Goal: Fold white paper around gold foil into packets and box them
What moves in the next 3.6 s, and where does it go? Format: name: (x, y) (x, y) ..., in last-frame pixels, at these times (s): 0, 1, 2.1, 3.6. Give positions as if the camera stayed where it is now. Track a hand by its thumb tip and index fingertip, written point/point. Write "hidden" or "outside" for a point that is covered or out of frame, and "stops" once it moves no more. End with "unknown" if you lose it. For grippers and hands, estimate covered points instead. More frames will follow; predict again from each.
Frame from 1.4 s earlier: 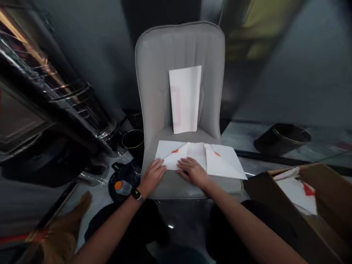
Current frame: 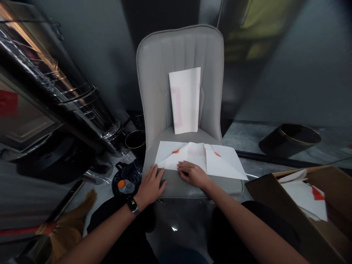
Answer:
left hand: (164, 181)/(164, 169) (157, 167)/(159, 167) (160, 178)/(157, 166) (177, 179)/(178, 165)
right hand: (180, 172)/(176, 172) (181, 171)/(176, 168) (180, 171)/(176, 171) (176, 160)/(178, 148)

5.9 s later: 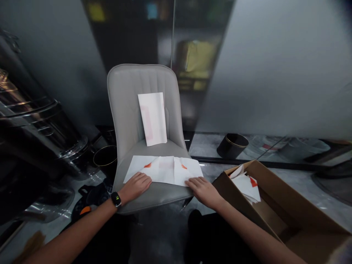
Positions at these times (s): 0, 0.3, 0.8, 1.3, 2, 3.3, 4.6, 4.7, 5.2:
white paper sheet with gold foil and orange border: (165, 169) (157, 168) (151, 184) (151, 183) (144, 178) stops
left hand: (152, 182)/(151, 185) (130, 158)/(132, 159) (146, 172)/(144, 161) (150, 174)/(154, 165) (168, 189)/(169, 177) (165, 184)/(168, 173) (160, 179)/(165, 171) stops
right hand: (196, 190)/(185, 184) (195, 166)/(187, 165) (179, 170)/(171, 166) (190, 198)/(176, 191) (172, 176)/(172, 171) (176, 189)/(180, 173) (168, 193)/(174, 176) (168, 194)/(174, 176) (144, 224)/(152, 193)

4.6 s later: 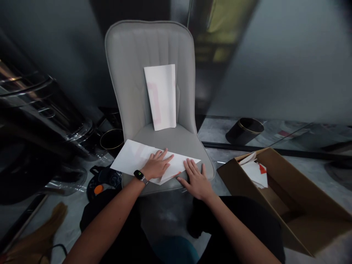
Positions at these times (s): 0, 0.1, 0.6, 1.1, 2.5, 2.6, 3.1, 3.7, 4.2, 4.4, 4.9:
white paper sheet with gold foil and orange border: (154, 161) (154, 162) (154, 163) (155, 163) (163, 159) (164, 159) (161, 163) (167, 161) stops
left hand: (169, 164)/(173, 156) (169, 164)/(173, 156) (169, 164)/(174, 156) (169, 164)/(174, 156) (133, 154)/(140, 146) (133, 154)/(142, 148) (127, 166)/(137, 164) (141, 162)/(144, 154) (152, 173)/(153, 159) stops
right hand: (178, 178)/(183, 161) (177, 179)/(184, 161) (154, 206)/(162, 178) (164, 196)/(170, 174) (201, 146)/(198, 138) (193, 146)/(191, 137) (144, 185)/(140, 182) (157, 162)/(158, 152) (153, 170)/(151, 163) (150, 178)/(152, 164) (153, 194)/(155, 170)

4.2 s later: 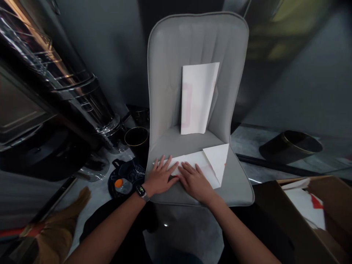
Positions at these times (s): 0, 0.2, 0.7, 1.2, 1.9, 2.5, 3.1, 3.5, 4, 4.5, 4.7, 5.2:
white paper sheet with gold foil and orange border: (195, 167) (196, 167) (197, 167) (195, 167) (197, 166) (197, 170) (199, 172) (198, 173) (199, 174) (210, 181) (197, 166) (197, 173)
left hand: (178, 178)/(178, 163) (178, 179)/(178, 163) (178, 180)/(178, 163) (176, 172)/(179, 161) (186, 176)/(180, 159) (186, 181)/(185, 163) (189, 186)/(190, 182) (188, 189)/(187, 185) (174, 176)/(164, 156) (177, 151)/(177, 153) (174, 145)/(173, 148) (185, 167)/(183, 153)
right hand: (180, 176)/(177, 167) (176, 184)/(177, 168) (178, 203)/(182, 176) (195, 222)/(201, 197) (198, 210)/(197, 188) (227, 188)/(213, 179) (215, 185)/(212, 174) (218, 190)/(213, 177) (219, 185)/(213, 178) (240, 152)/(235, 152) (234, 158)/(234, 155) (235, 179)/(241, 176)

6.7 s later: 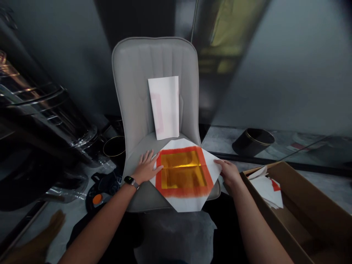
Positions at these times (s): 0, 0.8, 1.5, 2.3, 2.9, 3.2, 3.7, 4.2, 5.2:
white paper sheet with gold foil and orange border: (183, 172) (175, 176) (168, 173) (165, 175) (165, 174) (166, 174) (166, 174) (166, 175) (169, 176)
left hand: (162, 166)/(159, 153) (176, 170)/(172, 156) (140, 172)/(145, 169) (142, 174)/(146, 172) (140, 175)/(146, 171) (141, 175)/(146, 171) (139, 175)/(145, 171) (138, 175)/(143, 170) (163, 174)/(162, 161)

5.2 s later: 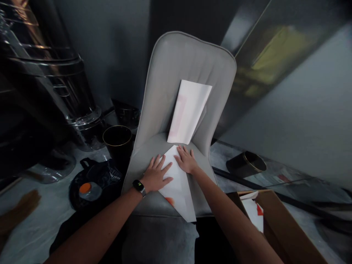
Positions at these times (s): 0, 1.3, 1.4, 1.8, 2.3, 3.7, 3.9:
left hand: (172, 178)/(172, 164) (171, 179)/(175, 170) (171, 178)/(175, 170) (170, 176)/(175, 170) (170, 175)/(175, 170) (187, 218)/(187, 207) (189, 216)/(185, 213)
right hand: (175, 155)/(177, 147) (178, 190)/(171, 179) (179, 190)/(172, 178) (181, 185)/(176, 172) (193, 220)/(195, 197) (188, 219)/(187, 184) (188, 227)/(188, 182)

